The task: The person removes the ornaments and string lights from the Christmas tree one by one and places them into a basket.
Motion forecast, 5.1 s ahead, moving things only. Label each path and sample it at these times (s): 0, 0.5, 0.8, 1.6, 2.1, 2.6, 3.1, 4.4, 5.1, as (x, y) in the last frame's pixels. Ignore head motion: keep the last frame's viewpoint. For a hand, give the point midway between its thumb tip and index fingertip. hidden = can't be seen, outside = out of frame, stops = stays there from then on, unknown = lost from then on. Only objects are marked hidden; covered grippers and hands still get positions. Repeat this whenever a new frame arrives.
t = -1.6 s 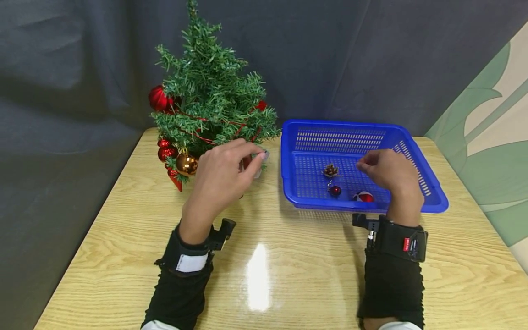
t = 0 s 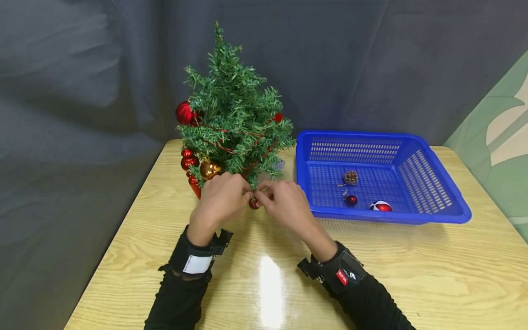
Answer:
small dark red ball ornament: (255, 203) (257, 201) (259, 201) (260, 197) (267, 197) (274, 200) (270, 199) (271, 203) (311, 179)
left hand: (256, 197) (260, 192) (259, 191) (262, 186) (267, 184) (275, 184) (274, 184) (277, 186) (268, 179)
right hand: (262, 193) (262, 191) (264, 191) (269, 190) (273, 188) (276, 187) (276, 189) (276, 193) (321, 166)

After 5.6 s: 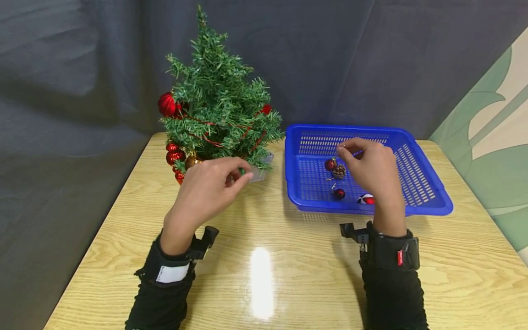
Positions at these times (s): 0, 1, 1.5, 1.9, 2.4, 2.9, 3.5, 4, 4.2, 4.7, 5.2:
small dark red ball ornament: (331, 165) (343, 176) (347, 184) stops
left hand: (259, 175) (254, 172) (253, 171) (253, 171) (226, 165) (222, 170) (210, 183) (211, 204) (213, 204) (212, 195) (216, 191)
right hand: (344, 149) (355, 161) (354, 167) (354, 164) (355, 157) (341, 156) (292, 178) (253, 204) (242, 210) (225, 208) (220, 196)

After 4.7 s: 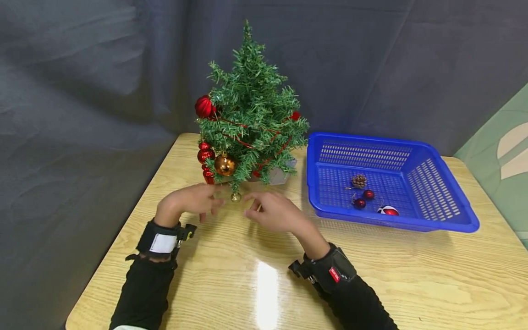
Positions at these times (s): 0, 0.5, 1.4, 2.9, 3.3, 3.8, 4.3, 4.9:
small pale gold ball ornament: (236, 197) (236, 197) (234, 205) (238, 219) (245, 222) (253, 218) (254, 216) (258, 218)
left hand: (235, 193) (239, 190) (235, 198) (242, 215) (247, 218) (255, 218) (264, 222) (267, 222)
right hand: (248, 206) (243, 195) (241, 199) (244, 204) (248, 209) (252, 208) (264, 206) (271, 204)

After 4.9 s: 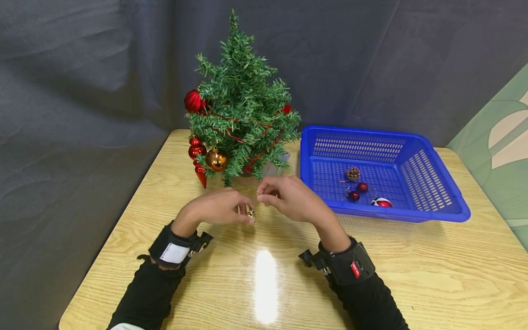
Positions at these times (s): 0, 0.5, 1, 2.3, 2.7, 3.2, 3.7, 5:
small pale gold ball ornament: (251, 214) (248, 212) (248, 218) (253, 211) (255, 207) (270, 202) (293, 192) (366, 188)
left hand: (261, 218) (258, 219) (258, 222) (262, 216) (263, 209) (262, 210) (260, 212) (217, 174)
right hand: (264, 199) (261, 205) (274, 211) (270, 194) (273, 193) (284, 188) (311, 178) (385, 177)

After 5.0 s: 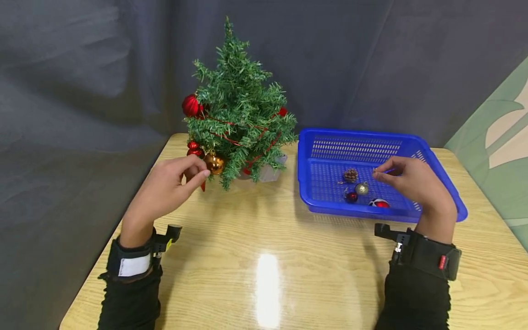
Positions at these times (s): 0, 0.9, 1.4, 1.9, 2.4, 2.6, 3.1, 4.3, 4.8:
large shiny copper-gold ball ornament: (214, 164) (214, 164) (215, 164) (216, 163) (215, 164) (214, 163) (217, 163) (205, 155) (203, 149)
left hand: (214, 176) (215, 165) (218, 165) (219, 164) (219, 164) (218, 163) (222, 164) (214, 154) (208, 146)
right hand: (381, 177) (381, 177) (381, 176) (381, 175) (379, 171) (377, 169) (372, 169) stops

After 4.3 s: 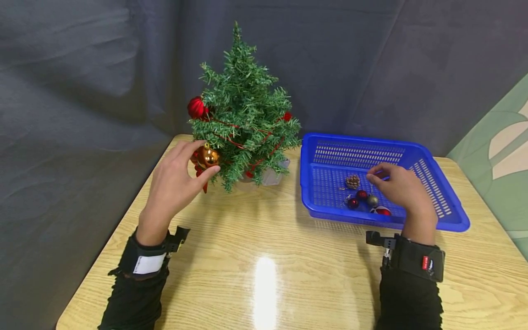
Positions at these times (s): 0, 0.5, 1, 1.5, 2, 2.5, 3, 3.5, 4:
large shiny copper-gold ball ornament: (209, 157) (207, 151) (197, 145) (191, 144) (183, 141) (182, 141) (180, 138) (182, 140) (190, 142)
left hand: (218, 156) (213, 148) (208, 142) (203, 139) (194, 134) (193, 134) (189, 133) (192, 134) (202, 137)

